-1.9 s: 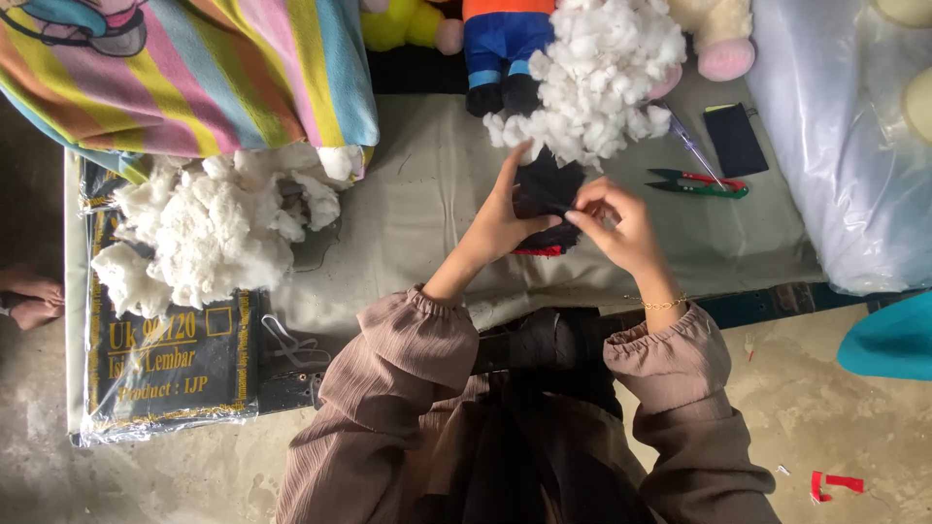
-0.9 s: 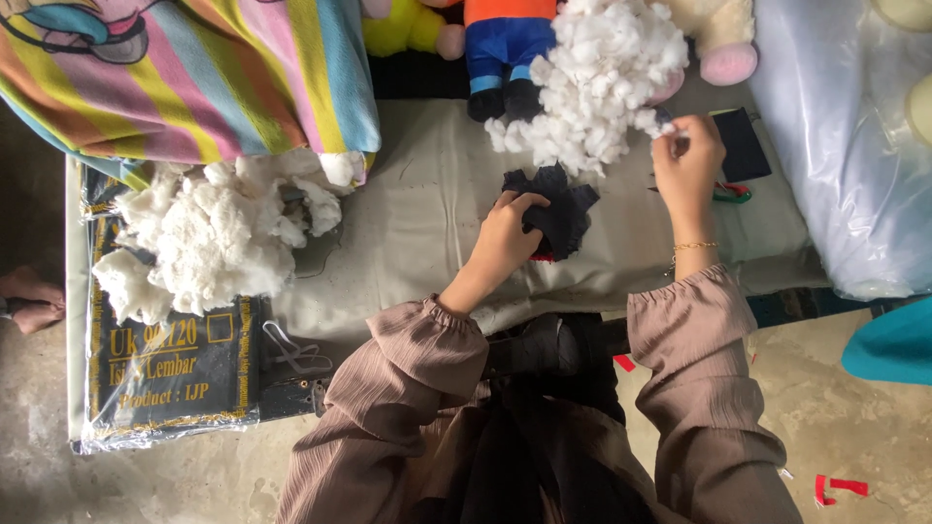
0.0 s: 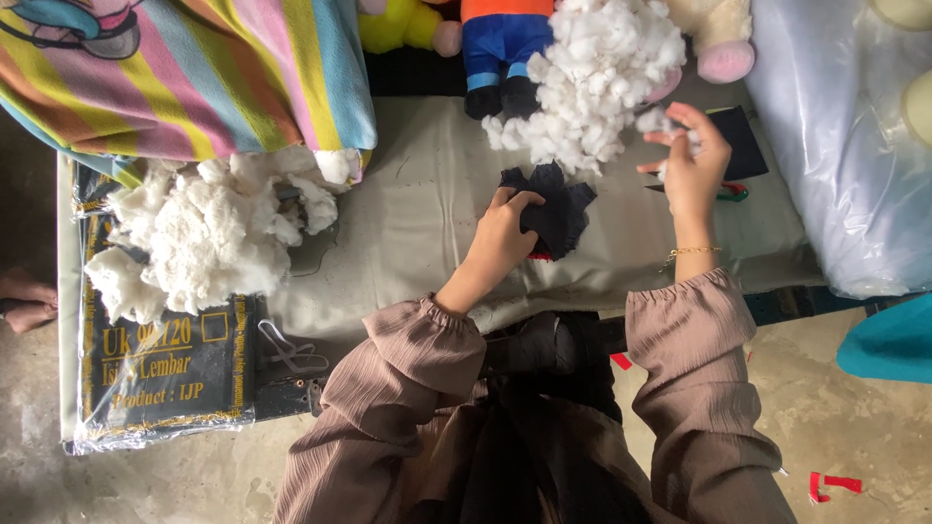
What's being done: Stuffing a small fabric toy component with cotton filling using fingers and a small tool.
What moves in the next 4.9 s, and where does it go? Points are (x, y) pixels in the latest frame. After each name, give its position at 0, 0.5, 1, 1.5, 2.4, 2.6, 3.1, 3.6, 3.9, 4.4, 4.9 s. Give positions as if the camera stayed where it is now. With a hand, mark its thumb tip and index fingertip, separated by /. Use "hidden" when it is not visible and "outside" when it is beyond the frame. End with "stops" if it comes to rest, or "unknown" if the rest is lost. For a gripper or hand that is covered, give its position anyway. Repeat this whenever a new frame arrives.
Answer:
small white cotton tuft: (664, 137) (657, 150) (670, 152) (684, 155) (604, 205) (606, 212) (665, 143) (673, 173) (676, 163) (602, 215) (608, 209)
left hand: (524, 237)/(539, 206) (523, 236)/(538, 205) (524, 237)/(538, 206) (524, 240)/(541, 205) (556, 203)/(565, 211) (551, 194)/(559, 208) (555, 206)/(554, 193) (517, 251)/(535, 225) (527, 247)/(530, 239) (562, 209)/(557, 204) (557, 205)/(563, 189)
right hand: (681, 137)/(671, 108) (662, 146)/(653, 142) (650, 165)/(624, 139) (689, 152)/(702, 120) (588, 173)/(584, 173) (568, 200)/(558, 182) (662, 131)/(665, 124) (719, 118)/(701, 109) (669, 156)/(687, 134) (578, 216)/(578, 207) (581, 205)/(595, 202)

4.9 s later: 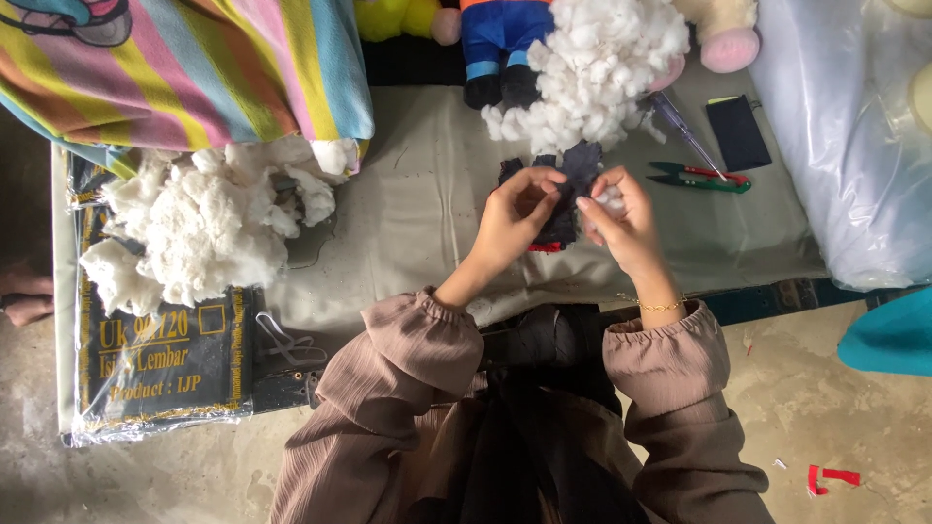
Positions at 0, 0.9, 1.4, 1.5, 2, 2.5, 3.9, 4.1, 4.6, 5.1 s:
dark navy fabric toy piece: (561, 189) (552, 194) (539, 195) (539, 196) (544, 198) (538, 193) (541, 195) (540, 192) (555, 187) (552, 181)
small white cotton tuft: (609, 202) (616, 178) (569, 199) (573, 197) (588, 187) (590, 200) hidden hidden hidden (572, 197)
left hand: (557, 198)/(564, 182) (560, 219)/(541, 209) (559, 200)/(565, 189) (559, 195)/(561, 180) (556, 189)/(562, 185) (569, 209)/(571, 160) (533, 230)/(540, 238) (541, 219)/(541, 223) (550, 209)/(552, 205) (554, 208)/(554, 207)
right hand: (581, 198)/(596, 195) (605, 182)/(617, 171) (568, 215)/(579, 197) (573, 207)/(582, 192) (610, 188)/(624, 183) (581, 204)/(582, 195) (720, 110)/(708, 102) (708, 141)/(689, 123) (573, 212)/(580, 215) (576, 211)/(586, 184)

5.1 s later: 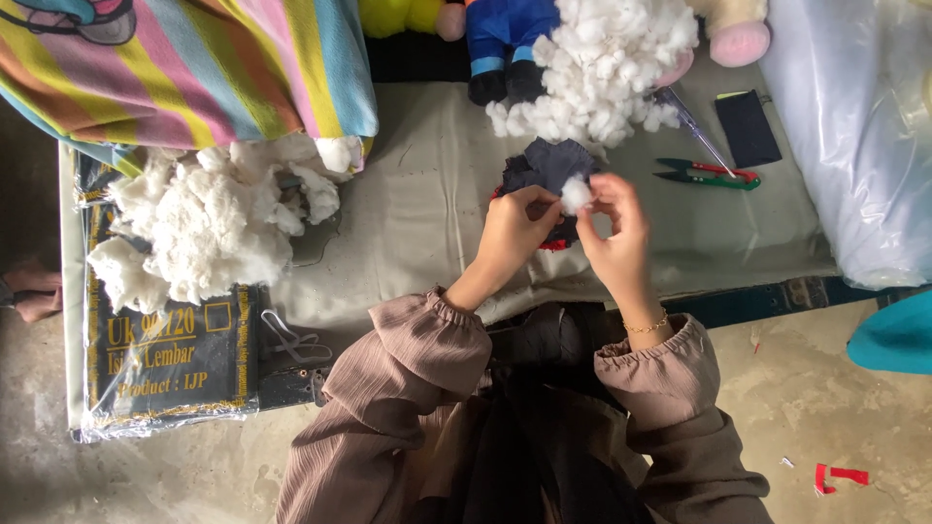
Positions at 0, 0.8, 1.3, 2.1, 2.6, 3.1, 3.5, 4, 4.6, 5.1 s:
dark navy fabric toy piece: (556, 178) (569, 179) (579, 178) (576, 187) (571, 186) (583, 185) (592, 192) (608, 209) (581, 216) (597, 210)
left hand: (558, 205)/(558, 204) (572, 206)/(572, 198) (586, 218)/(588, 214) (590, 193)/(578, 201) (586, 196)/(574, 204) (589, 202)/(584, 216) (590, 221)/(581, 226) (610, 233)/(588, 247) (572, 190)/(547, 216) (575, 202)/(554, 232)
right hand: (581, 208)/(591, 180) (577, 206)/(580, 201) (591, 215)/(599, 201) (585, 203)/(605, 190) (578, 204)/(601, 186) (593, 191)/(614, 178) (586, 203)/(616, 181) (622, 206)/(630, 192) (590, 203)/(593, 187) (589, 208)/(609, 180)

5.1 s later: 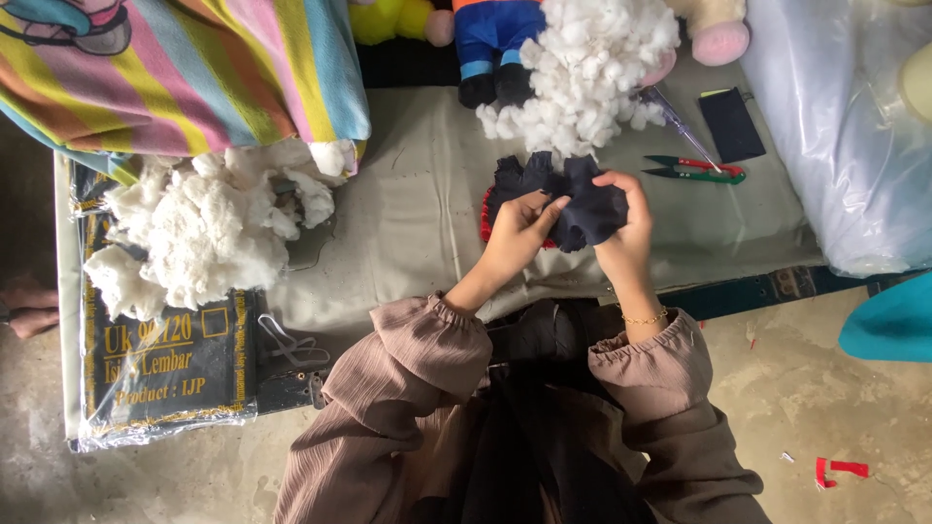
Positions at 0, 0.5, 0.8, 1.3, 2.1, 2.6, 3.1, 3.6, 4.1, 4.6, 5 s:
dark navy fabric toy piece: (588, 207) (603, 211) (592, 221) (600, 221) (560, 204) (560, 208) (554, 204) (557, 201) (552, 201) (564, 213) (569, 218)
purple-handled screwdriver: (680, 127) (680, 127) (680, 127) (680, 127) (680, 127) (682, 108) (668, 238) (618, 241) (587, 254) (600, 261) (602, 264)
left hand: (566, 200)/(547, 230) (586, 224)/(562, 248) (566, 203)/(544, 245) (583, 214)/(558, 245) (558, 180)/(548, 183) (564, 182)/(551, 190) (560, 175)/(551, 189) (562, 176)/(554, 184) (552, 173)/(545, 169) (569, 190)/(560, 180) (564, 201)/(560, 199)
right hand: (580, 205)/(598, 177) (602, 199)/(619, 189) (593, 202)/(616, 205) (589, 205)/(617, 207) (561, 241)/(585, 180) (689, 120)/(694, 101) (672, 236)/(688, 229) (607, 241)/(624, 242) (588, 273)/(592, 249) (598, 272)/(598, 253) (597, 268)/(597, 246)

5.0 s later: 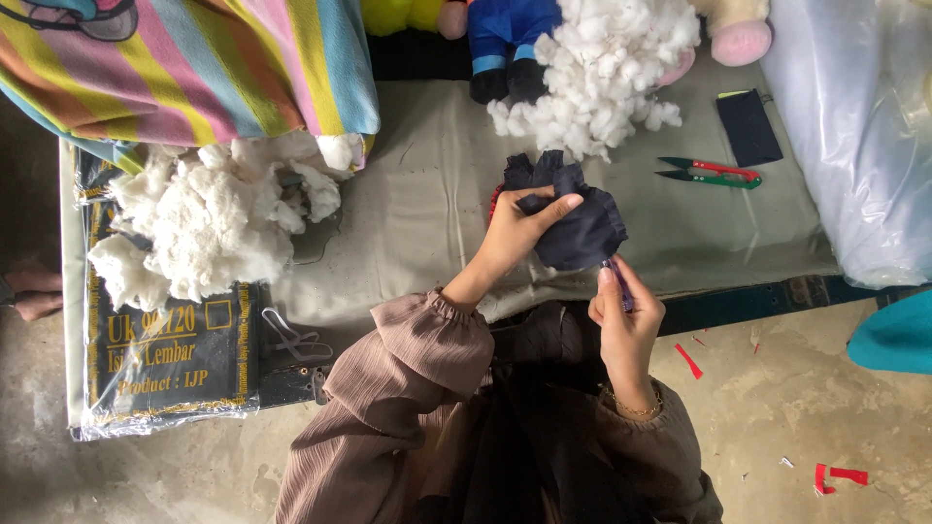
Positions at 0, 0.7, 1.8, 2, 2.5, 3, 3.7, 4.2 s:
dark navy fabric toy piece: (580, 223) (566, 197) (570, 204) (549, 202) (555, 211) (566, 194) (585, 206) (567, 209)
purple-handled screwdriver: (613, 272) (602, 244) (603, 247) (591, 243) (594, 248) (597, 240) (614, 254) (598, 258)
left hand: (575, 205)/(571, 203) (570, 178)/(558, 168) (563, 178)/(563, 173) (549, 164)/(548, 166) (561, 174)/(558, 181) (558, 176)/(545, 152) (587, 206)/(581, 166) (550, 171)/(552, 171)
right hand: (607, 274)/(608, 252) (603, 250)/(603, 229) (594, 243)/(587, 229) (594, 250)/(589, 235) (595, 252)/(590, 232) (603, 246)/(597, 228) (611, 251)/(600, 237) (598, 250)/(588, 237)

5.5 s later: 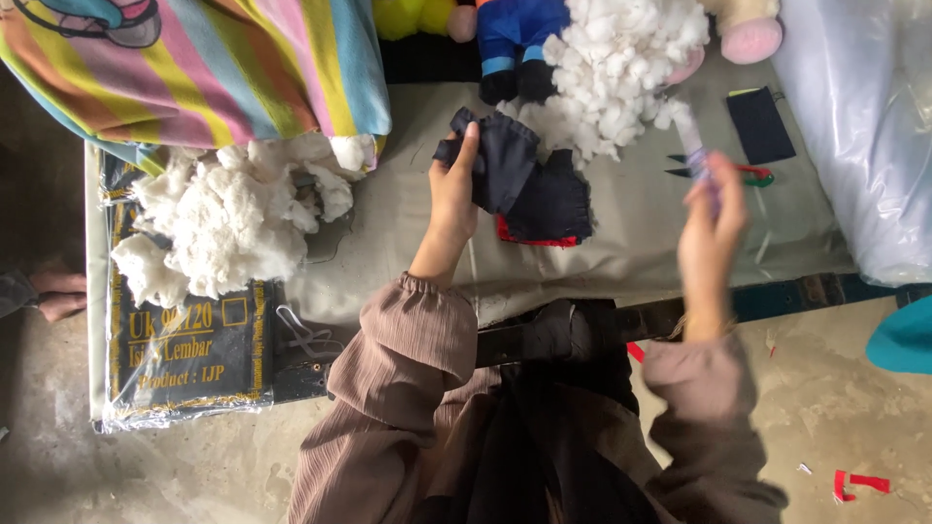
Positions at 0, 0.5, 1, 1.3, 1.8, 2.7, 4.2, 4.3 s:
dark navy fabric toy piece: (494, 162) (546, 199) (550, 203) (551, 203) (561, 215) (564, 201) (566, 189) (567, 189)
purple-handled screwdriver: (696, 157) hidden hidden hidden hidden (690, 114) stops
small white cotton tuft: (670, 112) (667, 113) (691, 111) (674, 107) (680, 105) (720, 144) (631, 189) (636, 195)
left hand: (479, 120)/(480, 125) (543, 169)/(543, 171) (549, 174)/(548, 177) (553, 181)/(550, 178) (563, 199)/(557, 176) (561, 250)/(551, 238) (582, 239)/(569, 217) (584, 236)/(570, 221)
right hand: (704, 186)/(713, 159) (653, 121)/(662, 92) (707, 122)/(686, 105) (699, 96)/(678, 71) (701, 116)/(677, 93) (730, 115)/(708, 142) (624, 201)/(623, 174) (634, 202)/(617, 190)

